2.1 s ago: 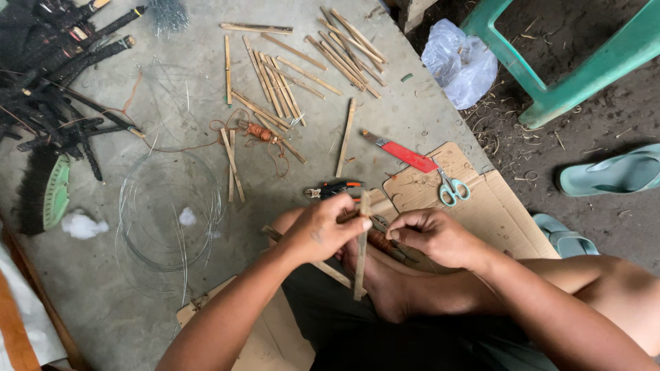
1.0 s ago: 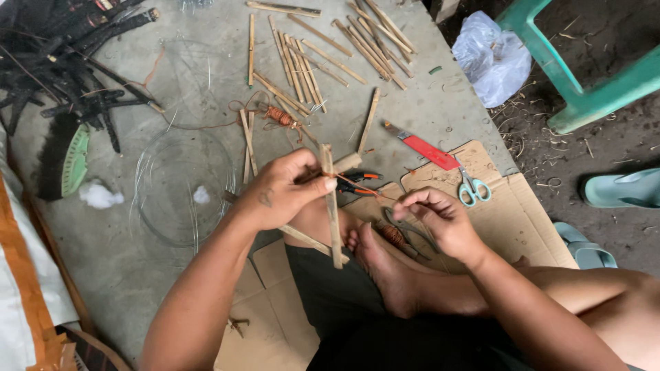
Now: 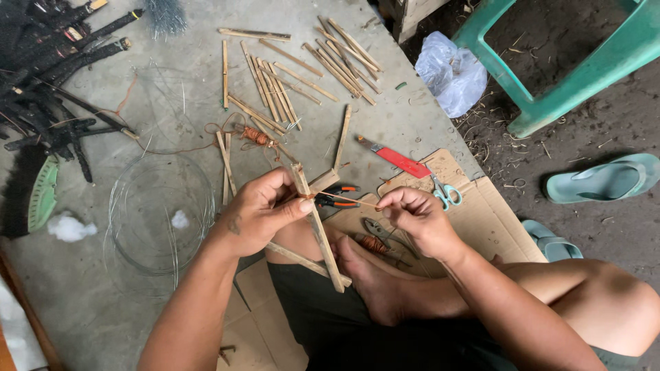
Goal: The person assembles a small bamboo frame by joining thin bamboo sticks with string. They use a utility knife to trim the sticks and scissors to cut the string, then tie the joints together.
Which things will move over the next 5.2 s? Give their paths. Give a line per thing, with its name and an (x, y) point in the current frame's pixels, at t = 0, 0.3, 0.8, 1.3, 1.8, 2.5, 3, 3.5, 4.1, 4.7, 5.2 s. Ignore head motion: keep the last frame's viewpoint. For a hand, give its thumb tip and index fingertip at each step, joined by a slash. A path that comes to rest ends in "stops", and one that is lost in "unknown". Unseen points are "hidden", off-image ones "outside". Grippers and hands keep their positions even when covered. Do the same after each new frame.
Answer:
triangular bamboo stick frame: (309, 227) (306, 220) (305, 219) (309, 221) (312, 226) (300, 266) (291, 273) (302, 258) (311, 287) (297, 303) (305, 305)
length of orange string: (349, 200) (346, 199) (345, 198) (347, 200) (351, 206) (345, 220) (353, 215) (385, 231) (385, 221) (408, 202) (545, 161)
left hand: (307, 204)/(311, 196) (300, 197)/(302, 189) (297, 193)/(301, 186) (301, 194)/(303, 186) (305, 201)/(306, 196) (308, 236)/(309, 231) (324, 256)/(314, 231) (315, 232)/(311, 223) (322, 257)/(313, 254) (329, 277)/(318, 267) (322, 276)/(310, 270)
right hand: (388, 212)/(382, 207) (387, 216)/(384, 213) (384, 219)/(382, 209) (387, 216)/(381, 219) (392, 223)/(390, 224) (367, 230)/(357, 220) (374, 207)/(366, 206) (410, 235)/(397, 228) (428, 209)/(423, 205) (453, 163)/(451, 172) (551, 142)/(545, 142)

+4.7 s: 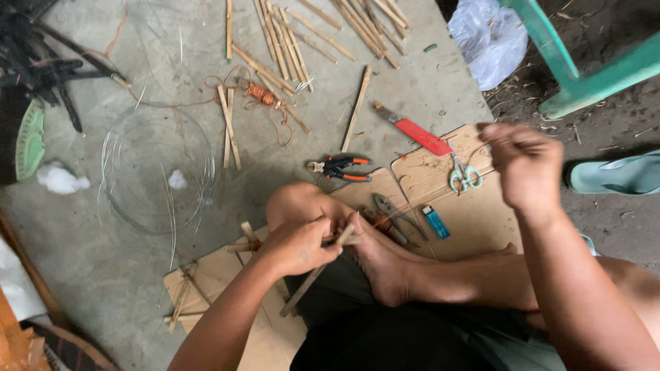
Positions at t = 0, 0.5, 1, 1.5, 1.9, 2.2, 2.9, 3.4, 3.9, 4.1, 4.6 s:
triangular bamboo stick frame: (304, 268) (311, 270) (317, 271) (297, 245) stops
length of orange string: (433, 173) (591, 142) (444, 179) (459, 160) (449, 155) (453, 150) (445, 163) (476, 182) (473, 190) (475, 188) (489, 191)
left hand: (338, 245)/(327, 233) (330, 242)/(317, 234) (343, 251)/(333, 230) (394, 212)/(385, 200) (449, 167)/(450, 163) (429, 169)/(432, 163) (423, 176)/(434, 169) (444, 201)/(439, 205) (434, 206)/(429, 211) (432, 208)/(430, 211) (417, 198)/(421, 185)
right hand: (494, 135)/(488, 145) (605, 121)/(596, 120) (497, 155)/(467, 175) (492, 142)/(453, 148) (476, 143)/(441, 134) (500, 145)/(485, 138) (513, 150)/(515, 136) (575, 115)/(563, 112) (575, 119)/(559, 115) (576, 127)/(563, 115) (614, 138)/(600, 135)

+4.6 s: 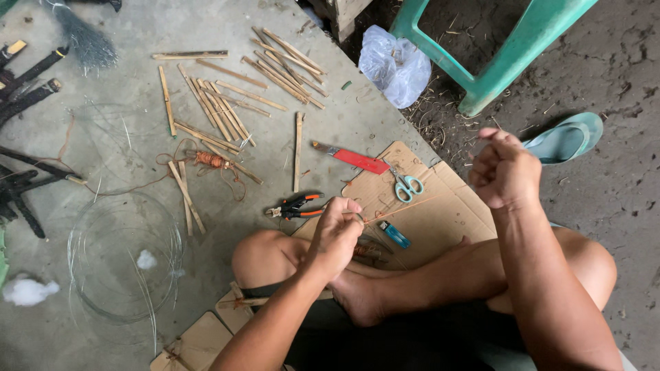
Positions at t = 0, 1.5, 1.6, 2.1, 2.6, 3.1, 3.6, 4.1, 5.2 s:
length of orange string: (418, 203) (446, 149) (445, 151) (385, 217) (366, 189) (387, 206) (400, 195) (404, 201) (388, 197)
left hand: (358, 225)/(359, 213) (375, 217)/(389, 218) (377, 217)/(391, 215) (383, 219)/(388, 227) (335, 173)/(334, 160) (352, 224)/(350, 225) (397, 209)/(391, 187) (393, 214)/(392, 215) (385, 223)/(389, 225)
right hand: (499, 133)/(489, 133) (577, 10)/(560, 12) (569, 32)/(550, 34) (399, 216)/(382, 204) (429, 176)/(421, 179) (436, 177)/(430, 176) (413, 191)/(408, 190) (422, 190)/(416, 181) (419, 172)/(411, 161)

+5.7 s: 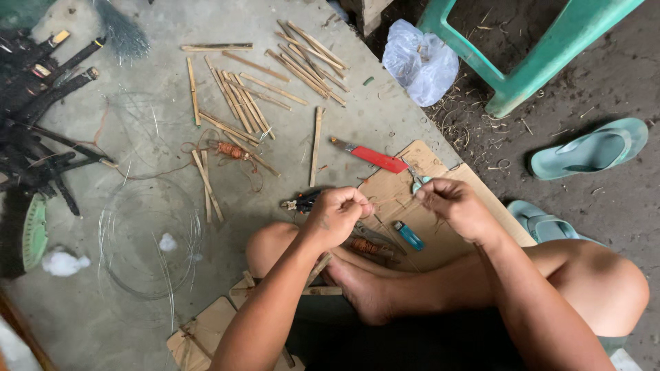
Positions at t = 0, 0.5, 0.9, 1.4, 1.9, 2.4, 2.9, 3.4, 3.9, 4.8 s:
length of orange string: (394, 211) (383, 212) (376, 208) (388, 212) (391, 215) (399, 209) (400, 207) (405, 223) (394, 232) (408, 212)
scissors with light blue handles: (418, 181) (420, 182) (419, 179) (431, 244) (396, 264) (408, 257) (437, 199) (470, 211) (470, 211) (458, 211)
left hand: (359, 205)/(365, 211) (368, 213)/(367, 216) (359, 211)/(353, 204) (345, 222)/(373, 202) (343, 256)/(386, 228) (345, 252)/(384, 218) (354, 217)/(373, 195) (372, 236)/(396, 237) (380, 231)/(364, 244) (389, 222)/(393, 223)
right hand: (422, 196)/(418, 202) (433, 188)/(435, 174) (431, 192)/(433, 183) (441, 258)/(422, 228) (416, 280)/(390, 252) (431, 275)/(408, 250) (443, 202)/(449, 184) (426, 204)/(434, 166) (415, 227)/(434, 241) (428, 193)/(423, 202)

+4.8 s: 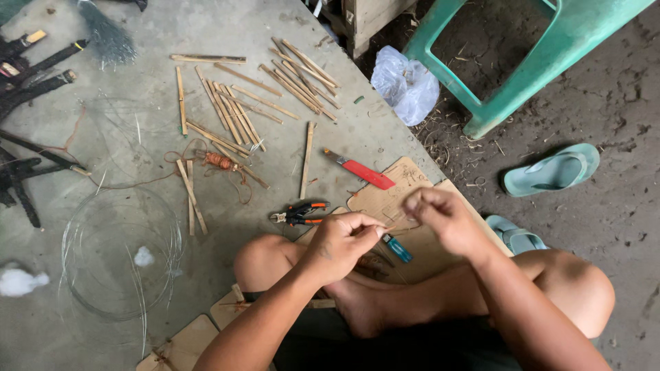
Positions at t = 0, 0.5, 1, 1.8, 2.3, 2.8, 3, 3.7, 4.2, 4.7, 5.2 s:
triangular bamboo stick frame: (263, 304) (263, 304) (263, 304) (263, 304) (263, 304) (263, 304) (263, 304) (263, 304) (263, 304) (263, 304) (286, 313)
length of orange string: (397, 221) (389, 219) (380, 218) (367, 211) (385, 218) (401, 222) (395, 220) (387, 241) (392, 248) (392, 235) (390, 242)
scissors with light blue handles: (439, 222) (433, 223) (409, 227) (383, 236) (420, 203) (462, 234) (459, 236) (447, 245) stops
left hand: (380, 230)/(383, 231) (365, 218)/(371, 222) (353, 208)/(360, 216) (363, 211)/(366, 221) (362, 215)/(366, 222) (366, 221)/(366, 219) (380, 234)/(381, 230) (342, 251)/(333, 252) (377, 253)/(364, 247) (368, 260)/(361, 255) (300, 305)/(291, 283)
right hand: (414, 202)/(410, 211) (447, 223)/(441, 209) (411, 239)/(413, 206) (385, 253)/(386, 221) (425, 218)/(424, 189) (465, 230)/(462, 211) (399, 247)/(385, 192) (438, 231)/(433, 232) (405, 249)/(396, 244) (404, 265)/(383, 222) (397, 279)/(370, 250)

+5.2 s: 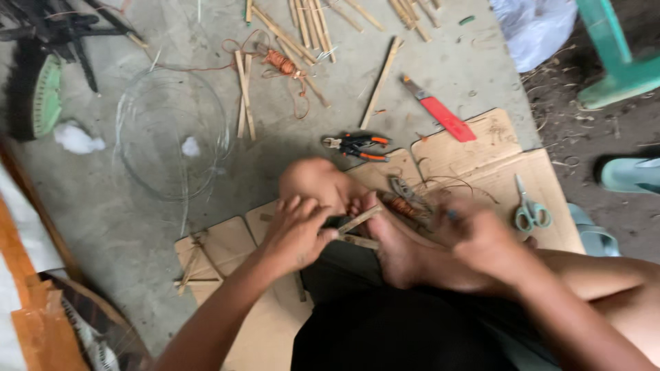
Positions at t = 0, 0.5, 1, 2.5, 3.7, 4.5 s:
triangular bamboo stick frame: (325, 237) (330, 236) (391, 185) (400, 228) (395, 237) (400, 187)
left hand: (340, 233)/(334, 210) (344, 225)/(336, 216) (399, 165)/(385, 158) (399, 171)/(402, 177) (419, 194)/(420, 198) (390, 125)/(391, 134)
right hand: (448, 234)/(427, 196) (396, 226)/(396, 213) (440, 167)/(438, 166) (450, 164)/(446, 166) (430, 165)/(432, 172) (454, 162)/(434, 169)

